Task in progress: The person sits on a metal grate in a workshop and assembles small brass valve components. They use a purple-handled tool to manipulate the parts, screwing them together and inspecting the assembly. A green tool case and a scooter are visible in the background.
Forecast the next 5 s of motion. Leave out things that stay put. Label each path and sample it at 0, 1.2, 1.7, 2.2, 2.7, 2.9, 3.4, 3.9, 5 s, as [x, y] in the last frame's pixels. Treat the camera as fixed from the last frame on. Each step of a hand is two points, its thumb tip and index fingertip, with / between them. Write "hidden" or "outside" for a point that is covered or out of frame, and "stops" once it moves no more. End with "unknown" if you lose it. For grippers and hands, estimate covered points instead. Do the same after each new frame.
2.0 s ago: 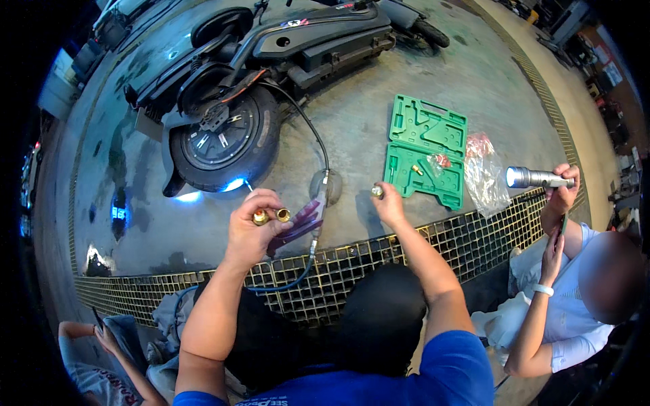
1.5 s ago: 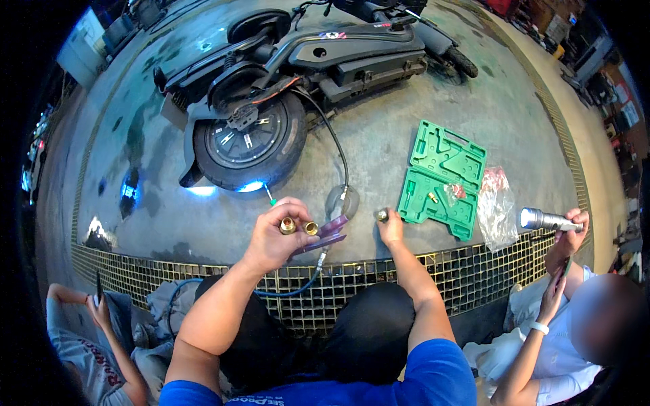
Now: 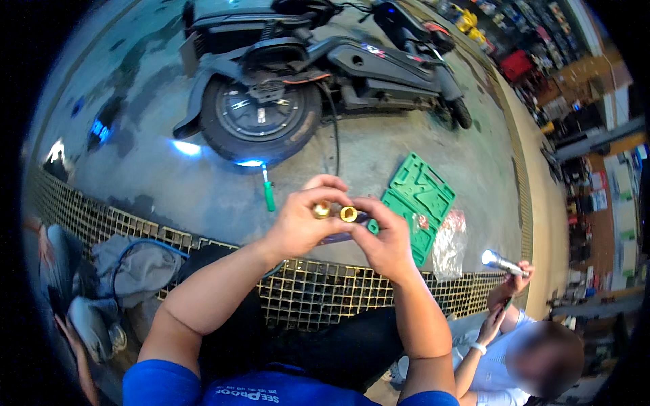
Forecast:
purple tire plug gun: [331, 229] [334, 225] [327, 228] [303, 226] [300, 213] [305, 211] [308, 212] [308, 211] [316, 216]
brass nozzle: [348, 214] [367, 225] [355, 230] [345, 233] [335, 227] [323, 227] [323, 227] [322, 229] [334, 229]
left hand: [347, 228]/[347, 209] [348, 247]/[338, 234] [343, 246]/[329, 237] [336, 241]/[326, 238] [317, 238]/[316, 230] [310, 237]/[310, 230] [308, 234]/[312, 226] [314, 236]/[318, 227] [324, 237]/[323, 230]
right hand: [350, 227]/[352, 203] [363, 232]/[366, 219] [356, 239]/[355, 223] [348, 241]/[348, 226] [331, 234]/[337, 221] [322, 234]/[329, 224] [320, 234]/[331, 222] [323, 239]/[329, 226] [330, 239]/[342, 222]

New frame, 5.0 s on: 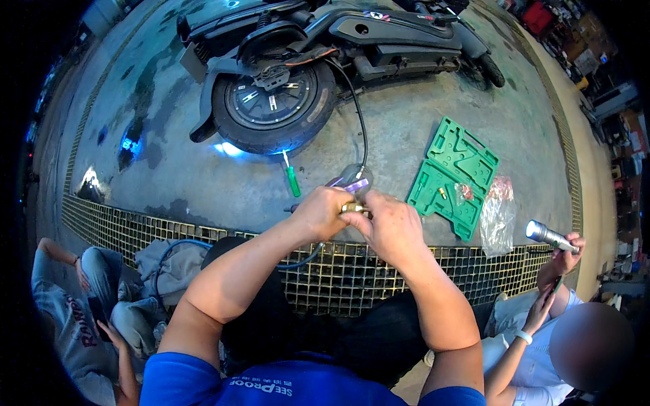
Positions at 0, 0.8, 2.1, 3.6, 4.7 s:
purple tire plug gun: [340, 196] [336, 195] [312, 186] [345, 202] [351, 195]
brass nozzle: [355, 208] [353, 209] [320, 184] [325, 187] [349, 195]
left hand: [351, 218]/[350, 211] [351, 219]/[350, 209] [325, 190]/[322, 186] [350, 198]/[343, 201] [368, 207]/[357, 208]
right hand: [352, 220]/[364, 199] [359, 225]/[365, 202] [331, 193]/[341, 171] [410, 206]/[412, 202] [394, 202]/[396, 199]

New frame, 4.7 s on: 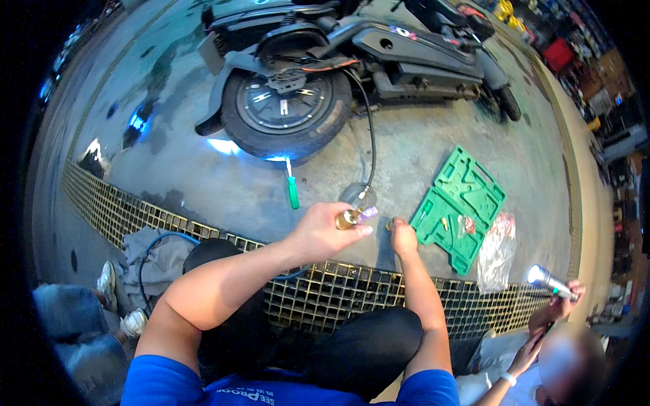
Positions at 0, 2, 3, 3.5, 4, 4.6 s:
purple tire plug gun: [350, 217] [350, 232] [354, 229] [321, 230] [303, 224] [258, 221]
brass nozzle: [348, 217] [359, 217] [347, 206] [314, 184] [292, 188] [235, 181]
small bottle of yellow oil: [390, 225] [379, 244] [373, 220] [417, 191] [414, 204] [414, 204]
left hand: [367, 232]/[355, 231] [379, 242]/[381, 225] [373, 227]/[372, 212] [344, 201]/[338, 197] [319, 204]/[315, 200] [198, 165]/[268, 184]
right hand: [393, 227]/[396, 224] [407, 245]/[412, 235] [390, 230]/[397, 221] [421, 186]/[426, 185] [421, 204]/[426, 206] [399, 243]/[402, 244]

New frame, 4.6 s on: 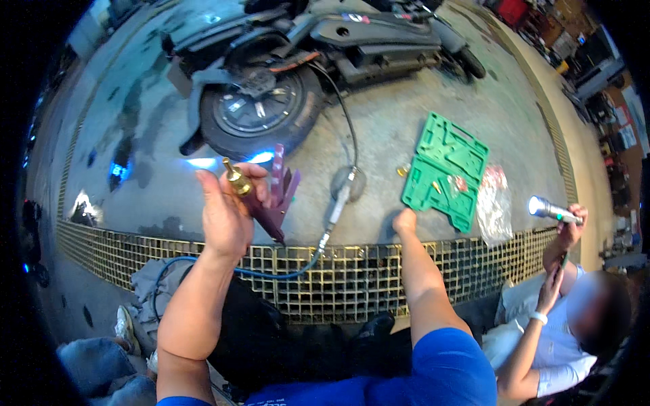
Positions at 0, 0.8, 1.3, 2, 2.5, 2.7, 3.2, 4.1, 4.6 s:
purple tire plug gun: [264, 208] [271, 199] [258, 206] [252, 227] [278, 219] [278, 217] [272, 214] [282, 196] [269, 201]
brass nozzle: [235, 176] [278, 196] [290, 219] [301, 232] [301, 228] [301, 229] [303, 224] [279, 194] [223, 157]
left hand: [198, 167]/[266, 172] [279, 208]/[289, 193] [298, 231]/[296, 209] [308, 244]/[308, 227] [305, 241]/[310, 223] [303, 239]/[309, 221] [304, 237]/[309, 219] [279, 204]/[293, 194] [209, 182]/[259, 146]
right hand: [400, 218]/[403, 217] [330, 169]/[326, 164] [310, 225]/[307, 213] [333, 233]/[334, 228] [323, 235]/[317, 227] [324, 235]/[316, 224] [330, 225]/[333, 217] [312, 181]/[307, 166] [272, 178]/[306, 152]

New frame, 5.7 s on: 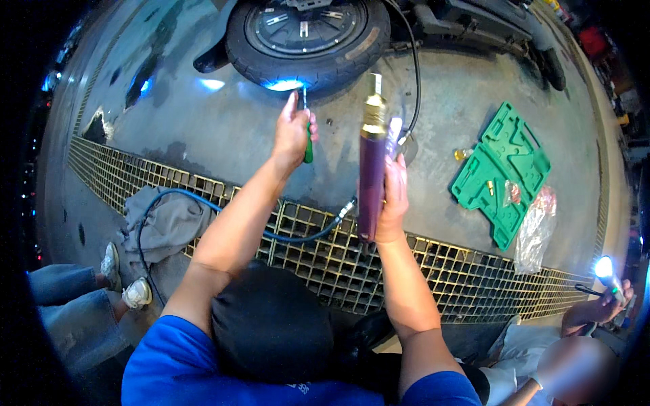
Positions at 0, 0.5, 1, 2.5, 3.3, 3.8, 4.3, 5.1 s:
purple tire plug gun: [373, 178] [327, 160] [320, 158] [316, 155] [322, 172] [318, 162] stops
brass nozzle: [375, 96] [299, 103] [293, 103] [293, 103] [333, 105] [318, 99] stops
green-handled screwdriver: [308, 137] [257, 133] [254, 134] [294, 149] stops
left hand: [309, 111]/[299, 91] [273, 105]/[278, 92] [272, 110]/[283, 90] [272, 110]/[254, 103] [287, 82]/[264, 68] [288, 62]/[312, 81] [293, 57]/[302, 85] [290, 58]/[296, 82]
right hand: [364, 178]/[384, 158] [352, 166]/[346, 145] [343, 163]/[338, 142] [338, 163]/[334, 141] [312, 191]/[330, 170] [319, 184]/[330, 160] [326, 180]/[333, 154] [324, 177]/[331, 153]

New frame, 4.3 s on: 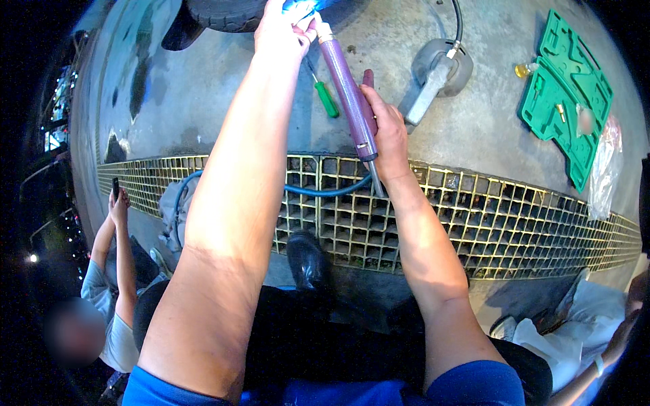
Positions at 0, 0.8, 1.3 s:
right hand: [362, 121]/[363, 87] [359, 118]/[359, 85] [347, 119]/[356, 84]

